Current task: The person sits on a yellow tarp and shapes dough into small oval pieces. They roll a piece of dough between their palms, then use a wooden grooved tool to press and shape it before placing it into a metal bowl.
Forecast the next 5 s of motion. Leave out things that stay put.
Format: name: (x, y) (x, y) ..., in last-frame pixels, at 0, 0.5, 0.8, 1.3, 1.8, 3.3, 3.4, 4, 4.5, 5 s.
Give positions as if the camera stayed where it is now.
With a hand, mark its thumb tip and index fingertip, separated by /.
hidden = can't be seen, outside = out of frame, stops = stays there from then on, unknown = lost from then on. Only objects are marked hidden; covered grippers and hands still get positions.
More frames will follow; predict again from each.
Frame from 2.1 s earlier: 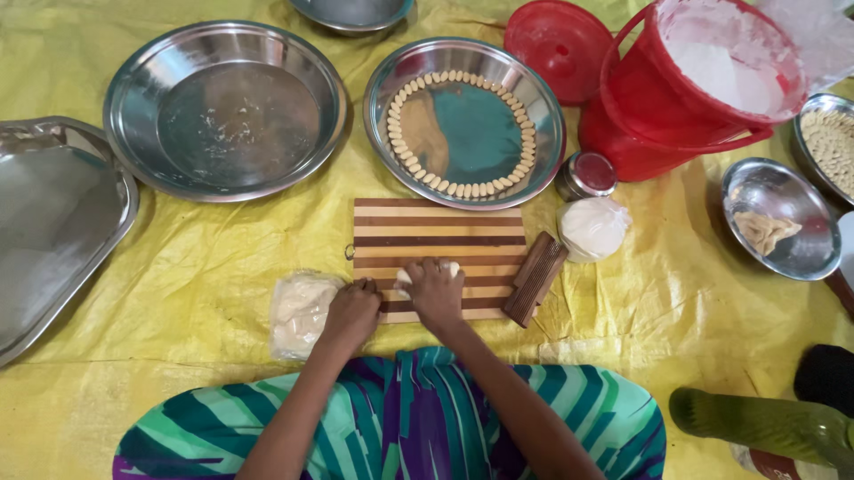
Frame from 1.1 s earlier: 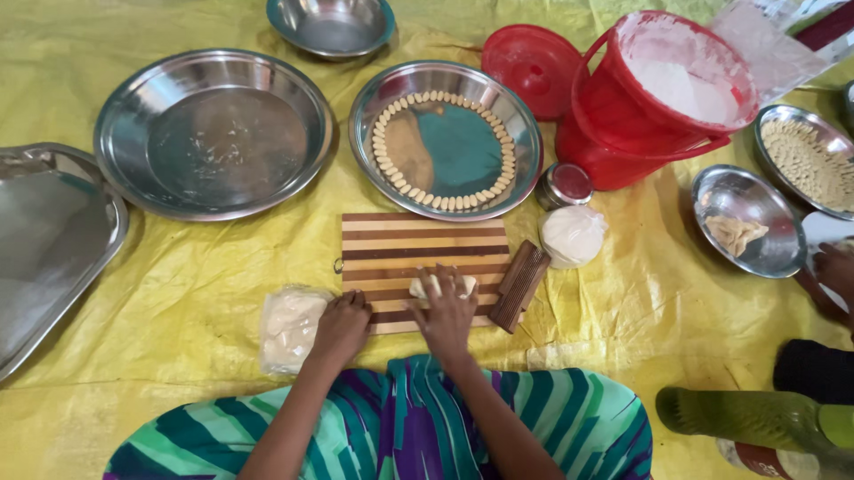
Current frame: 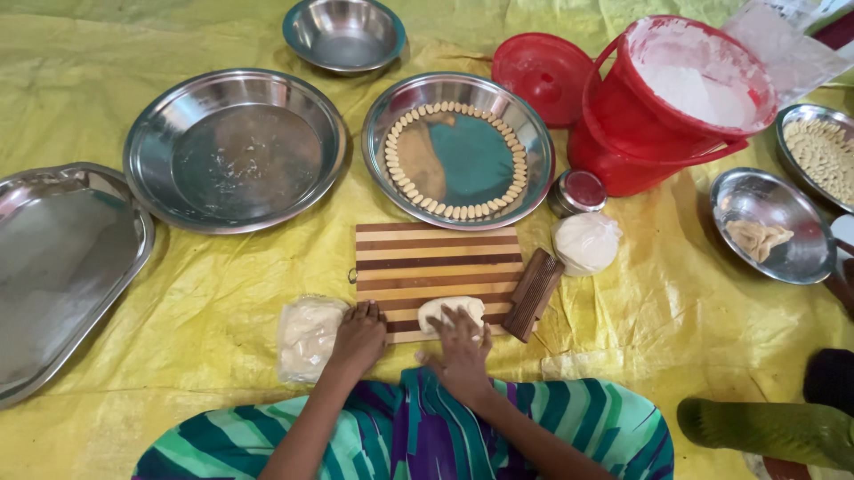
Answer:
large unwrapped lump of dough: (451, 313) (445, 291) (443, 270) (447, 323) (437, 291) (438, 295) (438, 303) (431, 265) (440, 310) (432, 279)
right hand: (419, 353)/(435, 315) (415, 303)/(428, 286) (412, 265)/(429, 263) (417, 339)/(427, 310) (417, 288)/(418, 283) (399, 328)/(416, 288) (404, 334)/(417, 300) (401, 252)/(420, 259) (405, 347)/(422, 304) (416, 249)/(439, 215)

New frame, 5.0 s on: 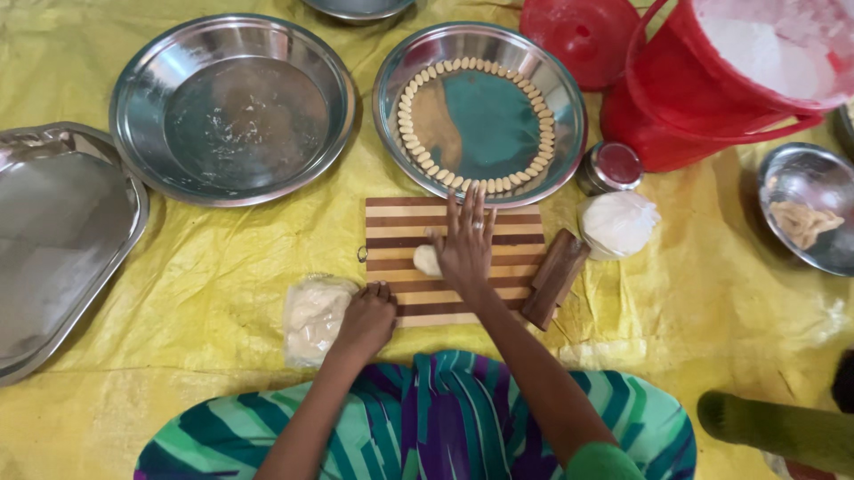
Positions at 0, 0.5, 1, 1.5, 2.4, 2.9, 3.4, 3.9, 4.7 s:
large unwrapped lump of dough: (446, 260) (443, 234) (451, 311) (441, 234) (446, 314) (431, 227) (426, 262) (425, 281) (428, 280)
left hand: (392, 320)/(388, 300) (383, 314)/(386, 293) (388, 313)/(389, 294) (381, 315)/(385, 294) (385, 312)/(389, 288) (381, 321)/(386, 292) (385, 313)/(385, 290) (391, 308)/(402, 273) (448, 293)/(461, 263)
right hand: (429, 227)/(456, 189) (437, 181)/(473, 151) (444, 340)/(461, 297) (436, 192)/(468, 159) (445, 355)/(462, 308) (428, 179)/(450, 142) (416, 260)/(445, 221) (484, 290)/(493, 266) (473, 282)/(468, 268)

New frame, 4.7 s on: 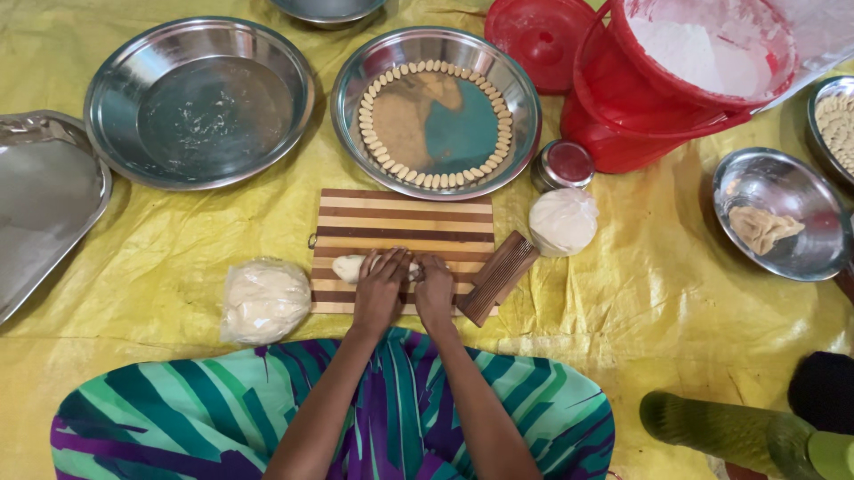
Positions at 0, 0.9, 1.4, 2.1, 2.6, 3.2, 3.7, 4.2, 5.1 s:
left hand: (394, 282)/(407, 254) (407, 280)/(411, 249) (397, 273)/(407, 257) (398, 274)/(405, 258) (408, 271)/(399, 245) stops
right hand: (423, 275)/(418, 260) (417, 276)/(413, 261) (407, 276)/(415, 254) (411, 261)/(415, 262) (411, 266)/(410, 255) (405, 271)/(412, 256) (414, 265)/(423, 256) (422, 261)/(425, 255) (412, 269)/(418, 264)

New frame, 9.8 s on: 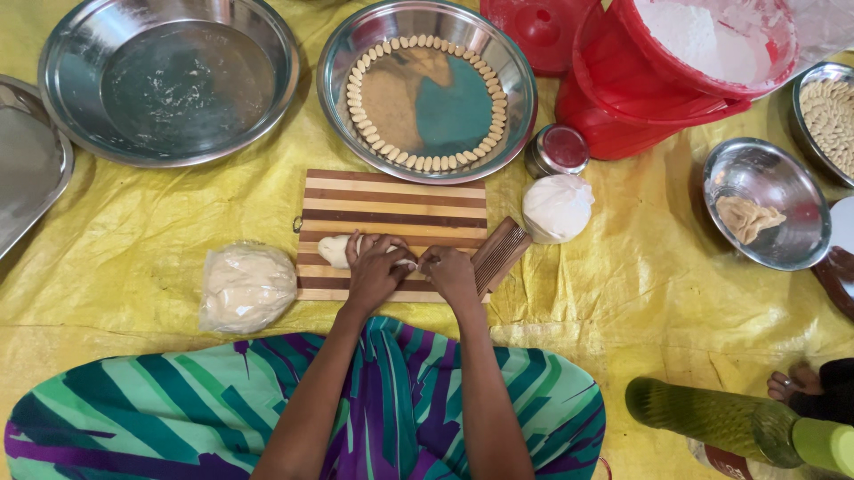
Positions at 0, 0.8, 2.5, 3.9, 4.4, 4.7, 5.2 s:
small oval dough piece: hidden (429, 256) hidden hidden hidden hidden (491, 309)
left hand: (413, 267)/(412, 260) (415, 265)/(411, 260) (351, 383)/(390, 305) (342, 327)/(389, 278) (350, 335)/(387, 283) (354, 317)/(394, 283) (438, 259)/(428, 248)
right hand: (417, 266)/(420, 265) (431, 262)/(433, 252) outside/(369, 374) (382, 390)/(381, 305) (389, 386)/(383, 301) (417, 372)/(405, 291) (521, 294)/(494, 280)

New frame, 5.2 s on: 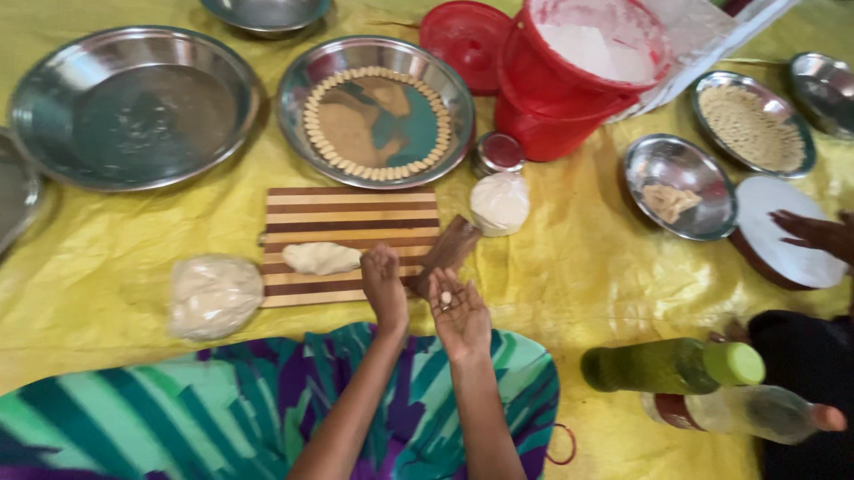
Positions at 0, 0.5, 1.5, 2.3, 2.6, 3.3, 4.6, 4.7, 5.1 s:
small oval dough piece: (446, 297) (472, 281) (531, 286) (441, 277) (410, 272) (406, 277) (408, 246) (409, 243) (401, 179)
grooved wooden tool: (446, 256) (439, 256) (498, 259) (389, 297) (396, 294) (394, 296) (393, 293) (394, 294) (407, 296)
left hand: (391, 253)/(383, 246) (429, 297)/(409, 268) (498, 254)/(500, 246) (377, 327)/(370, 322) (390, 331)/(395, 321) (391, 334)/(394, 327) (386, 335)/(389, 327) (386, 335)/(389, 326) (396, 342)/(390, 332)
right hand: (471, 280)/(447, 271) (480, 280)/(473, 265) (545, 285)/(531, 275) (440, 276)/(439, 273) (406, 280)/(411, 272) (406, 277)/(420, 259) (409, 247)/(409, 241) (412, 244)/(412, 238) (401, 185)/(402, 178)

